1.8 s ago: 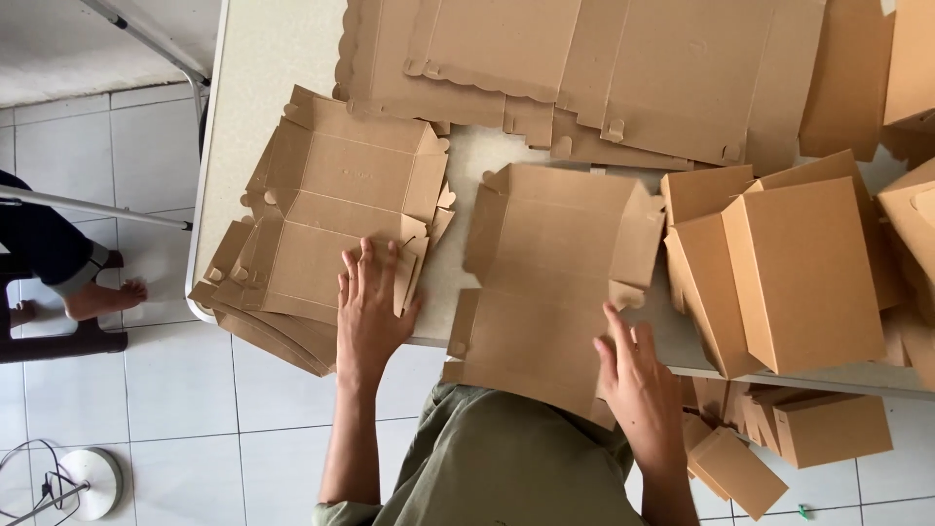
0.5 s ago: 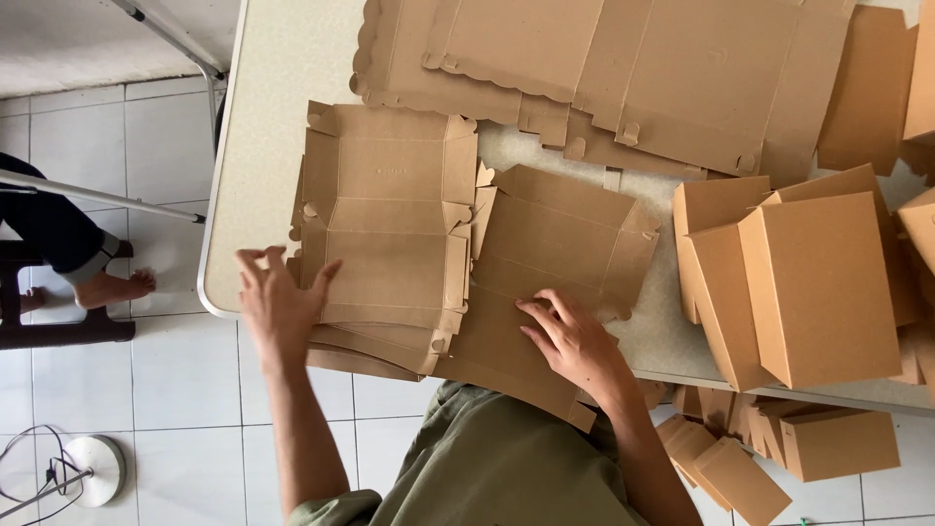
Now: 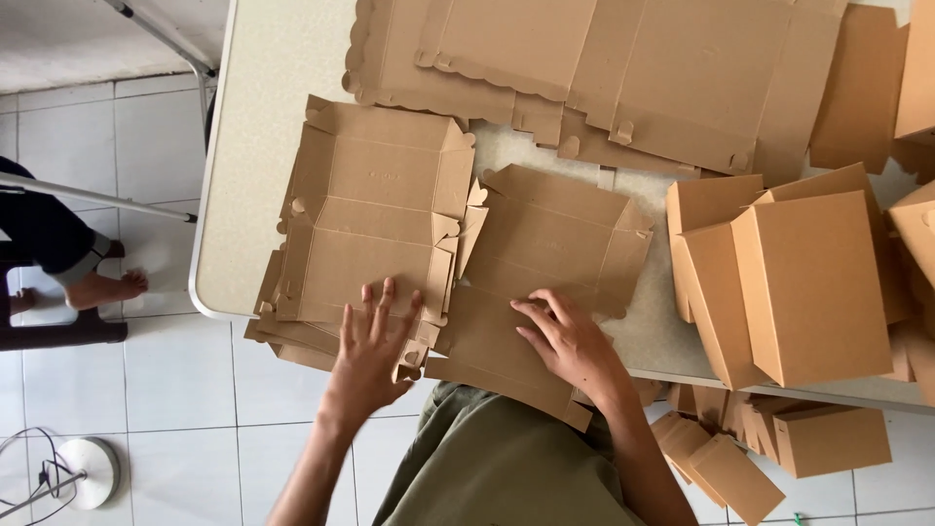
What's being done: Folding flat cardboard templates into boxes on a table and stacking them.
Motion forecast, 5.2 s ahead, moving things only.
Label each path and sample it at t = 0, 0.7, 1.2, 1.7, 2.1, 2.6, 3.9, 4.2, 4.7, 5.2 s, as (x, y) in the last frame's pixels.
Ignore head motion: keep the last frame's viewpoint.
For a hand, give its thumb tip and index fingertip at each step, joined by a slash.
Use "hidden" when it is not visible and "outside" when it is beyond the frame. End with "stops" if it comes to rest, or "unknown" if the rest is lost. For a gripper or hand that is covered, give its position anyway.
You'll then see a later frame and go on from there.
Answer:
stack of creased cardboard templates: (373, 238) (388, 243) (488, 230) (510, 252) (512, 248) (502, 246) (484, 250) stops
single brown cardboard box template: (541, 289) (523, 282) (534, 401) stops
left hand: (411, 392)/(420, 295) (423, 332)/(414, 282) (590, 330)/(601, 309) (530, 301)/(548, 254) (510, 280)/(526, 224) (519, 282)/(541, 269) (515, 303)/(532, 288) (563, 306)/(539, 289) (513, 294)/(501, 294) (566, 315)/(537, 294)
right hand: (521, 330)/(518, 311) (512, 333)/(509, 298) (552, 315)/(570, 276) (607, 291)/(613, 288) (620, 263)/(615, 263) (565, 285)/(582, 256) (569, 282)/(567, 280) (567, 276)/(566, 276) (569, 284)/(585, 243) (546, 290)/(557, 281)

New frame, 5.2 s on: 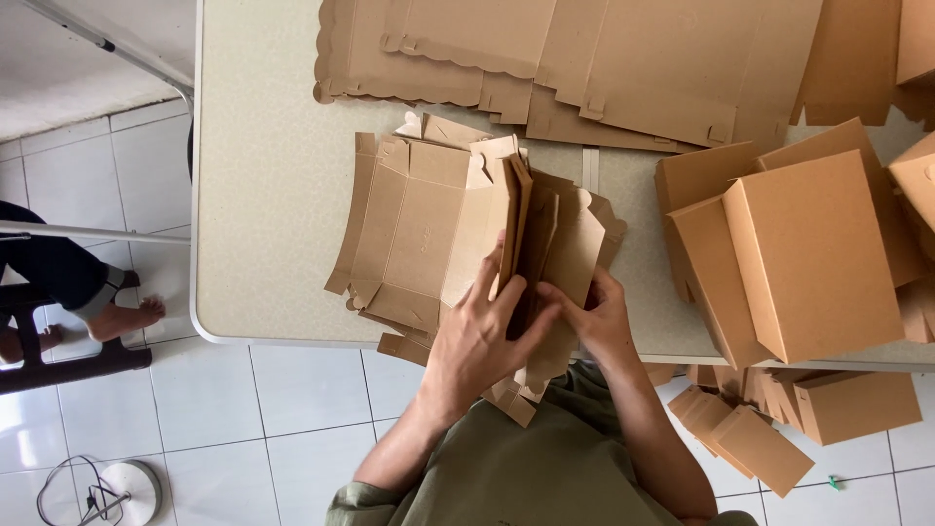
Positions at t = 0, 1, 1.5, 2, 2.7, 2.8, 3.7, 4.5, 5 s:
stack of creased cardboard templates: (470, 251) (468, 255) (461, 263) (460, 263) (461, 263) (456, 263) (432, 262) (424, 261) (407, 254)
left hand: (557, 313)/(527, 292) (536, 323)/(533, 243) (568, 333)/(534, 239) (564, 342)/(531, 235) (476, 310)/(463, 315) (488, 311)/(475, 310) (426, 293)/(433, 252) (358, 322)/(376, 281) (466, 278)/(435, 263)
right hand: (539, 285)/(551, 274) (549, 270)/(563, 242) (566, 282)/(550, 243) (561, 285)/(564, 241) (532, 280)/(538, 249) (527, 287)/(536, 253) (524, 293)/(523, 268) (519, 300)/(525, 302) (511, 295)/(511, 279)

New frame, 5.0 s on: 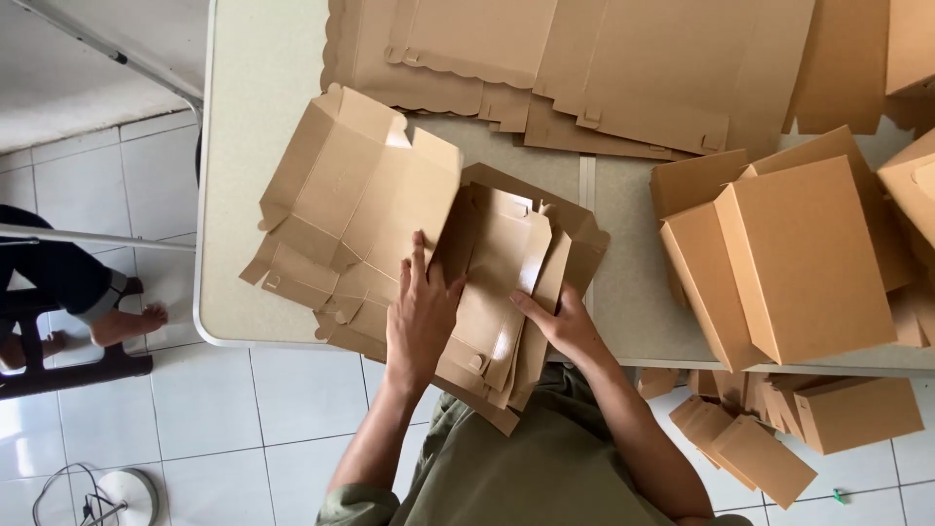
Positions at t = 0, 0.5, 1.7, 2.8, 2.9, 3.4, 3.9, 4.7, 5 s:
stack of creased cardboard templates: (409, 256) (419, 254) (420, 250) (393, 241) (380, 237) (328, 240) (361, 237) (302, 235) (302, 235)
single brown cardboard box template: (581, 248) (581, 248) (581, 248) (503, 278) (497, 287) (531, 295) (549, 270) (460, 253) (483, 220)
left hand: (467, 280)/(436, 265) (438, 296)/(461, 253) (467, 299)/(479, 271) (464, 306)/(453, 283) (408, 300)/(400, 311) (361, 297)/(393, 210) (459, 263)/(463, 220) (382, 291)/(424, 263) (453, 234)/(423, 193)
right hand: (510, 296)/(510, 281) (520, 282)/(512, 277) (509, 281)/(502, 287) (488, 309)/(456, 273) (488, 317)/(469, 281) (533, 300)/(522, 272) (546, 410)/(532, 321) (554, 335)/(527, 324) (539, 325)/(523, 296)

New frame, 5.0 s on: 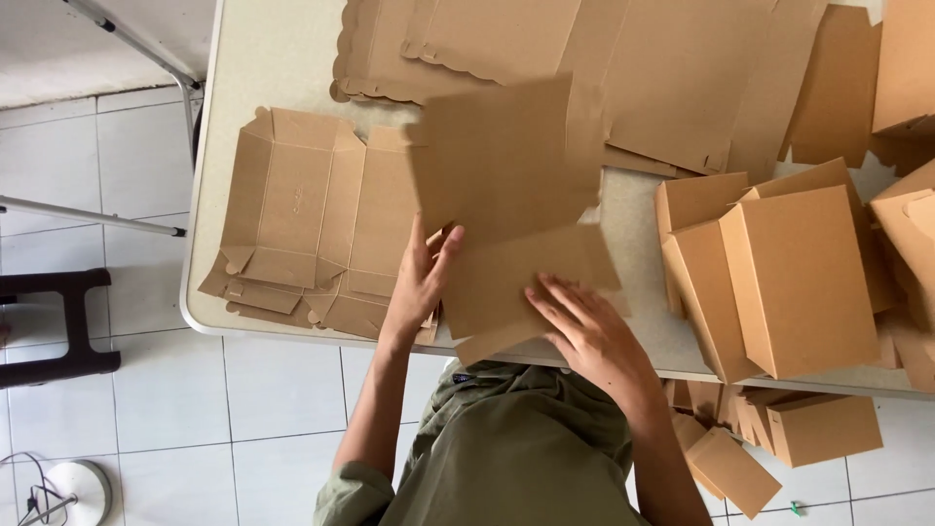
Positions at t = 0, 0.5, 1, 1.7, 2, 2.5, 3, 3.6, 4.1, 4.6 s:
single brown cardboard box template: (514, 222) (521, 219) (528, 207) (533, 203) (540, 202) (542, 198) (539, 202) (543, 199) (549, 199) (547, 207)
left hand: (466, 235)/(436, 193) (555, 330)/(542, 273) (560, 302)/(553, 253) (492, 293)/(460, 247) (498, 291)/(485, 245) (527, 300)/(497, 251) (501, 309)/(466, 277) (502, 313)/(494, 304) (507, 307)/(501, 290) (521, 286)/(500, 249)
right hand: (543, 331)/(529, 301) (570, 297)/(594, 245) (593, 292)/(615, 247) (588, 286)/(583, 262) (584, 286)/(590, 256) (596, 298)/(615, 260) (581, 314)/(605, 282) (590, 310)/(585, 300) (585, 309)/(617, 262) (599, 283)/(595, 266)

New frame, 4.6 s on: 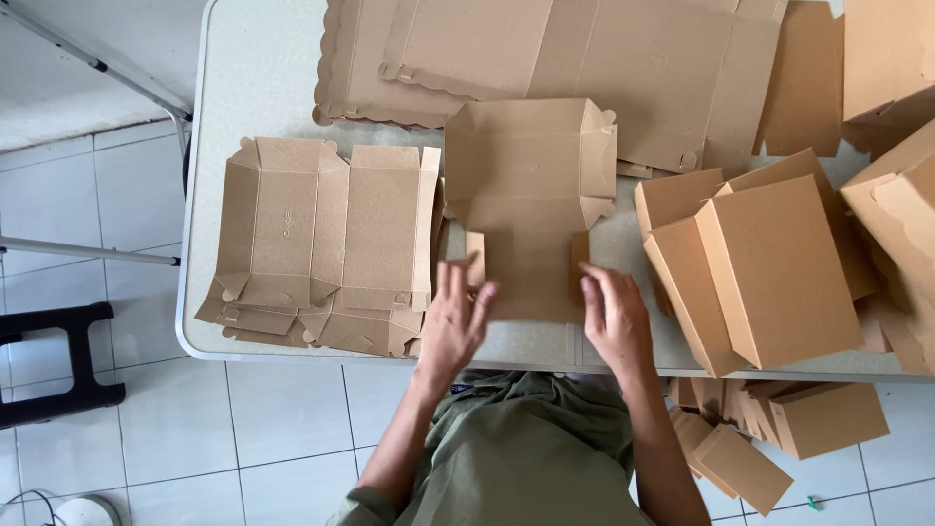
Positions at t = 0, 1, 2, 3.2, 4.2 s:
single brown cardboard box template: (529, 212) (532, 221) (529, 261) (537, 292) (535, 291)
left hand: (506, 291)/(485, 255) (499, 256)/(489, 231) (508, 256)/(489, 225) (509, 265)/(476, 180) (511, 257)/(494, 174)
right hand: (585, 283)/(580, 267) (554, 262)/(566, 236) (555, 270)/(572, 254) (560, 262)/(619, 192) (562, 243)/(576, 200)

